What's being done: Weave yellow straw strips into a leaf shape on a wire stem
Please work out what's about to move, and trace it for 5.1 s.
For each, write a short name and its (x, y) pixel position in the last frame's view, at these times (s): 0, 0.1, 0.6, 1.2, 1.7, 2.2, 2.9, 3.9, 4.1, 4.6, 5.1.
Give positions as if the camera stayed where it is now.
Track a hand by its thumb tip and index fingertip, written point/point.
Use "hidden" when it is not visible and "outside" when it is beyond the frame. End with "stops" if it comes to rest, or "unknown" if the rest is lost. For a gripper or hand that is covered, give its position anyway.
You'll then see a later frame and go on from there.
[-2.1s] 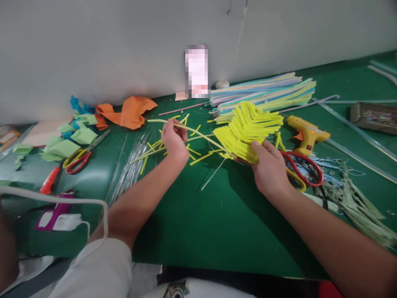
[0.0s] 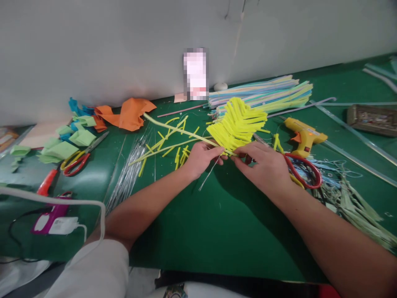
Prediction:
yellow woven leaf on wire stem: (236, 127) (236, 127) (228, 135) (231, 143) (230, 143) (230, 142) (229, 141) (232, 145) (232, 145) (233, 137) (233, 137)
long pale yellow strip: (197, 137) (198, 137) (202, 132) (223, 155) (210, 162) (215, 159) (231, 155) (232, 167) stops
left hand: (224, 148)/(224, 150) (225, 148)/(224, 149) (210, 138)/(204, 131) (222, 154)/(220, 158) (226, 161)/(218, 159) (230, 155)/(218, 158) (221, 151)/(219, 152) (219, 148)/(221, 152) (224, 146)/(219, 151) (212, 142)/(219, 137) (218, 141)/(227, 139)
right hand: (233, 156)/(230, 155) (235, 155)/(231, 156) (238, 154)/(238, 154) (238, 150)/(243, 147) (237, 150)/(236, 143) (246, 144)/(247, 139) (238, 154)/(236, 143) (264, 139)/(262, 127) (257, 139)/(257, 130) (271, 140)/(283, 131) (251, 141)/(251, 135)

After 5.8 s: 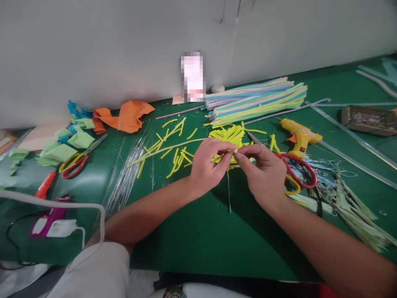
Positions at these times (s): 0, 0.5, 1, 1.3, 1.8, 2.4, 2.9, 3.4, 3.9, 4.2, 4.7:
long pale yellow strip: (231, 164) (233, 162) (234, 159) (236, 158) (235, 154) (229, 153) (228, 161) (219, 155) (225, 153) (223, 156) (230, 149)
left hand: (231, 152)/(235, 151) (231, 153)/(238, 147) (231, 153)/(238, 151) (238, 156)/(239, 153) (234, 153)/(233, 153) (227, 149)/(226, 149) (229, 145)/(227, 148) (206, 123)/(202, 129) (219, 133)/(216, 137) (222, 141)/(222, 141) (229, 154)/(226, 148)
right hand: (234, 153)/(235, 153) (234, 153)/(235, 153) (235, 153)/(235, 153) (236, 153)/(235, 153) (232, 154)/(232, 154) (231, 152)/(229, 152) (223, 161)/(219, 166) (225, 163)/(215, 161) (216, 164)/(222, 169) (217, 165)/(222, 171) (220, 164)/(220, 169)

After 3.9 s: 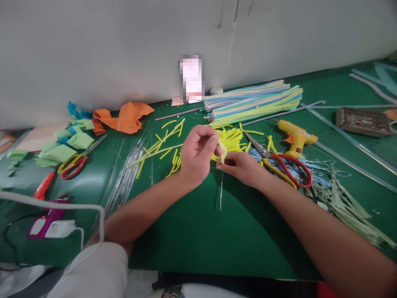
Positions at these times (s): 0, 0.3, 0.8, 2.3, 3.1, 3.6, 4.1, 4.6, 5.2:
yellow woven leaf on wire stem: (228, 143) (228, 143) (226, 143) (227, 143) (227, 140) (227, 139) (224, 134) (222, 119) (233, 115)
long pale yellow strip: (223, 153) (221, 156) (228, 149) (234, 162) (237, 155) (240, 155) (237, 153) (239, 155) (235, 150)
left hand: (216, 134)/(214, 137) (220, 142)/(219, 141) (226, 154)/(224, 149) (216, 153)/(206, 156) (210, 144)/(201, 133) (224, 152)/(223, 155) (223, 153)/(220, 152) (221, 150)/(219, 151) (228, 152)/(226, 149)
right hand: (214, 165)/(220, 170) (215, 165)/(220, 171) (218, 164)/(218, 169) (228, 163)/(221, 164) (229, 154)/(224, 154) (231, 152)/(226, 153) (234, 151)/(232, 153) (231, 157)/(238, 165) (227, 151)/(228, 161)

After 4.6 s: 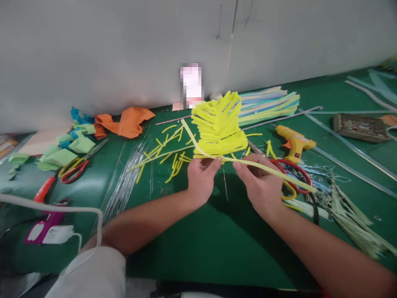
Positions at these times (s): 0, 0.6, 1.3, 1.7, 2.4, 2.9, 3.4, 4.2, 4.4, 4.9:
yellow woven leaf on wire stem: (220, 127) (230, 123) (236, 125) (237, 127) (241, 125) (235, 126) (233, 127) (233, 125) (233, 125) (232, 128)
long pale yellow strip: (238, 161) (234, 156) (243, 161) (238, 158) (240, 157) (244, 153) (236, 156) stops
left hand: (220, 155)/(219, 156) (227, 158)/(225, 155) (223, 155)/(222, 154) (203, 150)/(200, 141) (208, 147)/(201, 147) stops
right hand: (230, 162)/(237, 170) (226, 156)/(227, 167) (226, 156)/(219, 156) (227, 156)/(224, 158) (228, 156)/(225, 159) (233, 150)/(228, 161) (230, 154)/(227, 159) (230, 152)/(231, 159) (230, 153)/(230, 157) (231, 151)/(228, 154)

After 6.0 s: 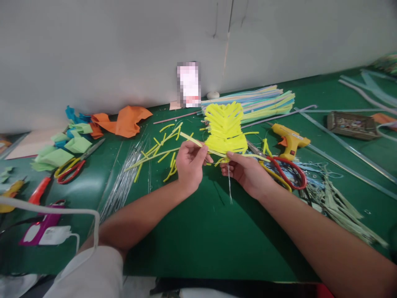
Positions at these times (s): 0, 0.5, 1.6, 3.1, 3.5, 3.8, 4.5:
yellow woven leaf on wire stem: (225, 129) (225, 128) (223, 128) (232, 119) (230, 119) (231, 120) (235, 118)
long pale yellow strip: (230, 156) (229, 155) (231, 154) (237, 152) stops
left hand: (205, 144)/(198, 147) (205, 144)/(198, 146) (208, 147)/(200, 148) (203, 141)/(201, 143) (203, 140)/(201, 141) (203, 141)/(194, 146) (206, 143)/(204, 139)
right hand: (223, 151)/(223, 157) (224, 151)/(226, 155) (224, 152)/(226, 159) (235, 149)/(233, 159) (234, 150)/(232, 159) (234, 149)/(231, 160) (235, 148)/(231, 156)

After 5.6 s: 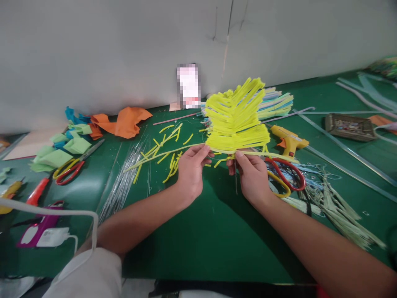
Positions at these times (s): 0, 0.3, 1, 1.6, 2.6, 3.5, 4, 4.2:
yellow woven leaf on wire stem: (236, 118) (235, 119) (230, 121) (227, 121) (220, 119) stops
long pale yellow strip: (237, 152) (235, 153) (234, 150) (231, 150) (230, 148) stops
left hand: (207, 145)/(205, 146) (205, 144)/(203, 148) (204, 141)/(201, 145) (227, 156)/(224, 155) (222, 155)/(219, 154) (220, 152)/(217, 151) (221, 153)/(218, 149) (217, 151)/(214, 146)
right hand: (233, 150)/(228, 159) (231, 150)/(227, 160) (226, 153)/(227, 165) (223, 155)/(222, 164) (221, 157)/(221, 160) stops

